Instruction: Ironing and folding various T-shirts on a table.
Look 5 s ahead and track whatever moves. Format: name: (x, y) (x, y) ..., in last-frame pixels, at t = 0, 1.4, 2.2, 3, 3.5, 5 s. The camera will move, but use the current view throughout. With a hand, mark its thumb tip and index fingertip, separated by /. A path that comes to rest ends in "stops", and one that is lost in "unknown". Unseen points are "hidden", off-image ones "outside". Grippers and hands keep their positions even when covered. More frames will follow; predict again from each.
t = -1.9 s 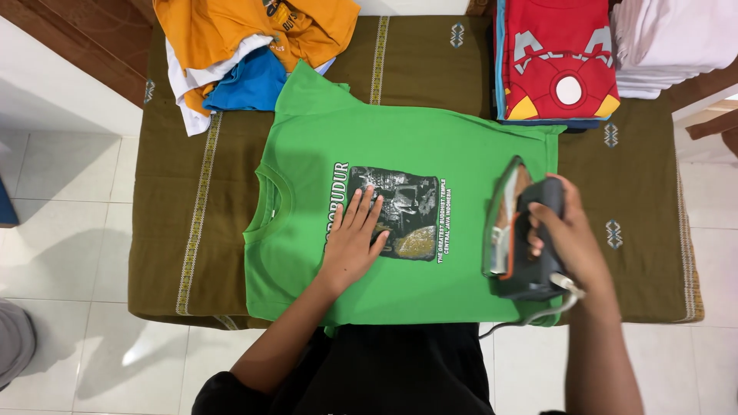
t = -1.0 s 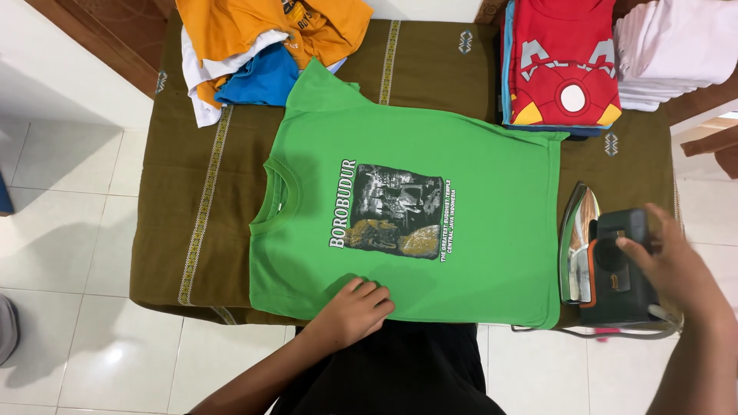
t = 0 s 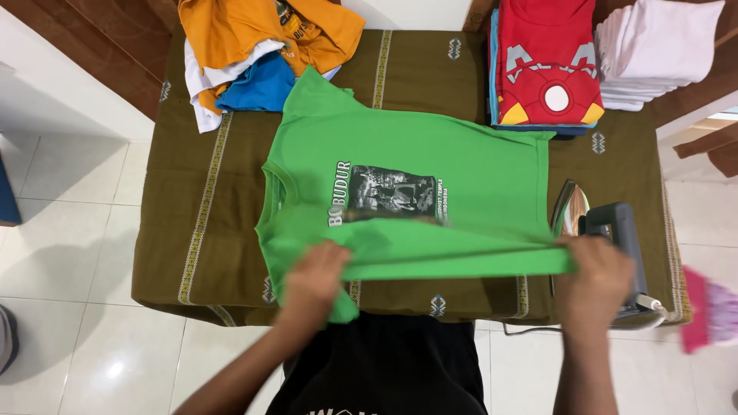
green Borobudur T-shirt: (404, 202) (429, 198) (412, 214) (398, 216) (400, 214) (402, 226)
left hand: (334, 273)/(344, 255) (134, 49)/(92, 23) (308, 111)/(300, 71) (311, 315)/(325, 294) (306, 289)/(310, 280) (321, 229)/(327, 200)
right hand: (567, 250)/(560, 249) outside (555, 142)/(577, 132) (405, 325)/(401, 301) (455, 322)/(447, 301) (490, 251)/(496, 221)

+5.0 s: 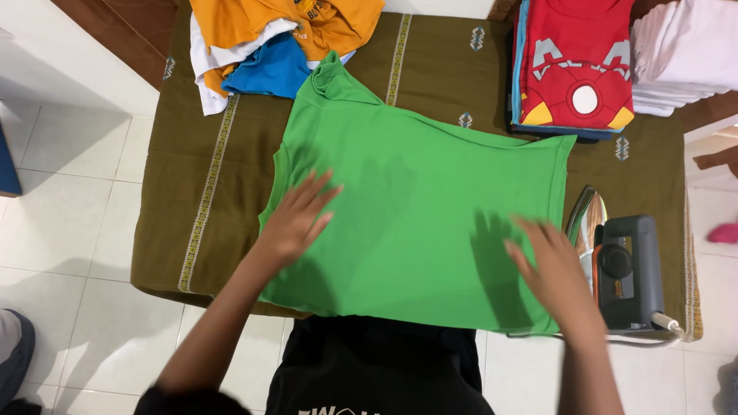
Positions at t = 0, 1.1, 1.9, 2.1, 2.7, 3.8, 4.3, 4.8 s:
gray and orange clothes iron: (615, 267) (615, 267) (615, 267) (615, 262) (529, 258) (540, 276) (399, 271) (524, 223)
left hand: (330, 217)/(337, 188) (357, 102)/(356, 84) (362, 211)/(361, 174) (397, 288)/(407, 260) (362, 227)/(367, 196) (416, 256)/(412, 218) (375, 227)/(384, 201) (419, 253)/(417, 215)
right hand: (508, 249)/(516, 218) (521, 154)/(524, 130) (627, 239)/(673, 204) (628, 262)/(667, 228) (550, 248)/(576, 189) (558, 265)/(590, 228) (383, 276)/(388, 224) (535, 203)/(563, 164)

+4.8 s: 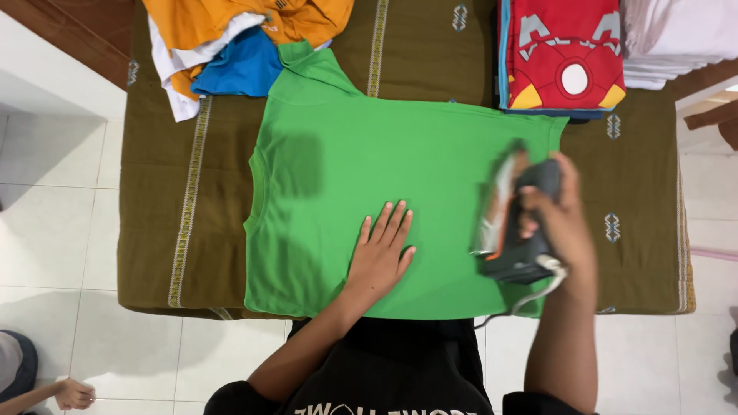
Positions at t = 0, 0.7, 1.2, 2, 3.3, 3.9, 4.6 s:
gray and orange clothes iron: (517, 219) (359, 244) (307, 274) (456, 218) (335, 197) (501, 194) (430, 197)
left hand: (412, 250)/(408, 213) (302, 217)/(300, 193) (269, 215)/(277, 197) (298, 239)/(285, 211) (315, 169)/(309, 143) (320, 176)/(290, 151) (386, 182)/(380, 150)
right hand: (526, 194)/(552, 153) (349, 233)/(356, 185) (289, 270)/(294, 222) (476, 194)/(496, 158) (320, 174)/(323, 131) (515, 163)/(537, 130) (423, 176)/(434, 129)

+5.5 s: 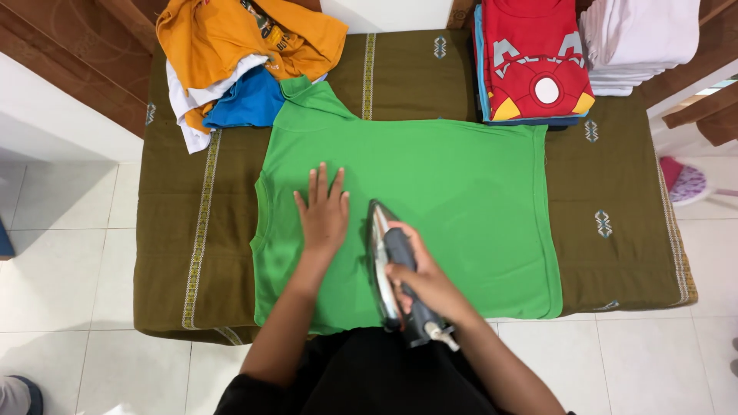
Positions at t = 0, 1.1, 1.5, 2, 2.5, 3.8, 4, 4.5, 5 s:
gray and orange clothes iron: (401, 274) (377, 256) (482, 271) (483, 273) (404, 233) (372, 256) (384, 271) (386, 276) (543, 261)
left hand: (348, 195)/(340, 170) (348, 203)/(350, 179) (410, 251)/(405, 214) (382, 238)/(376, 209) (382, 226)/(373, 196) (341, 235)/(345, 215) (351, 239)/(357, 214) (364, 233)/(357, 201) (402, 259)/(397, 227)
right hand: (389, 267)/(391, 223) (363, 248)/(369, 204) (483, 257)/(502, 219) (478, 266)/(489, 220) (389, 216)/(389, 175) (358, 246)/(359, 207) (371, 265)/(372, 223) (371, 270)/(373, 227) (566, 234)/(585, 206)

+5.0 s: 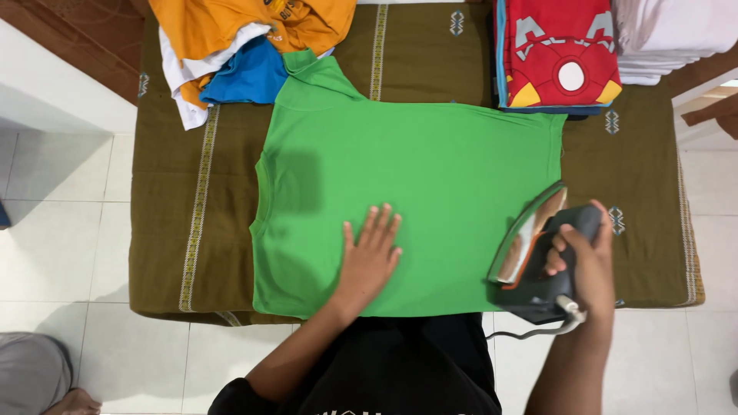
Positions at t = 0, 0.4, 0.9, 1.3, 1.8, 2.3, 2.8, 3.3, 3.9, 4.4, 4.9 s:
gray and orange clothes iron: (542, 256) (452, 247) (296, 264) (295, 269) (416, 255) (466, 257) (393, 233) (521, 198) (401, 273) (478, 258) (597, 252)
left hand: (398, 250)/(394, 216) (349, 239)/(342, 207) (268, 220)/(260, 197) (264, 218)/(266, 196) (327, 228)/(319, 197) (326, 226)/(322, 202) (369, 213)/(359, 181) (375, 219)/(364, 187) (365, 219)/(370, 193) (401, 235)/(394, 201) (418, 324)/(426, 300)
right hand: (567, 229)/(589, 201) (458, 230)/(467, 186) (282, 263)/(273, 219) (274, 268)/(270, 226) (412, 234)/(424, 196) (466, 237)/(475, 195) (371, 211)/(371, 170) (527, 164)/(542, 131) (380, 269)/(377, 222) (472, 243)/(484, 203) (609, 234)/(616, 197)

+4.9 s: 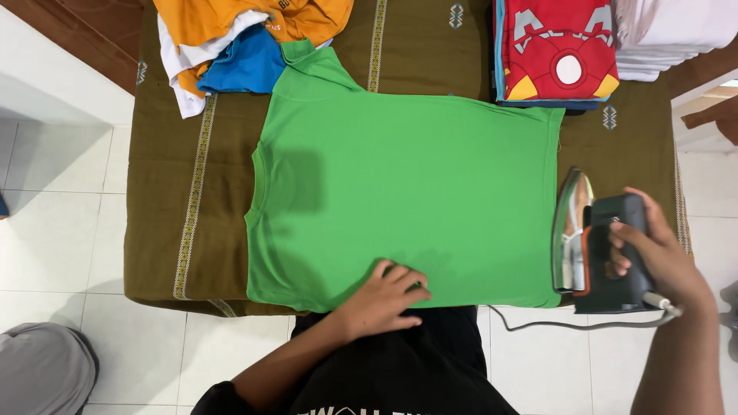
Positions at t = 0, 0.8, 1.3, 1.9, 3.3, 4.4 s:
green Borobudur T-shirt: (404, 199) (401, 200) (406, 199) (404, 169) (405, 184) (410, 177)
gray and orange clothes iron: (600, 248) (615, 254) stops
left hand: (416, 318)/(425, 295) (410, 283)/(410, 272) (306, 296)/(314, 274) (249, 151)/(275, 150) (279, 244)/(282, 225) (278, 226)/(292, 208)
right hand: (613, 230)/(621, 193) (438, 289)/(428, 268) (549, 271)/(537, 260) (553, 209)/(564, 181) (503, 248)/(499, 221) (410, 194)/(391, 184)

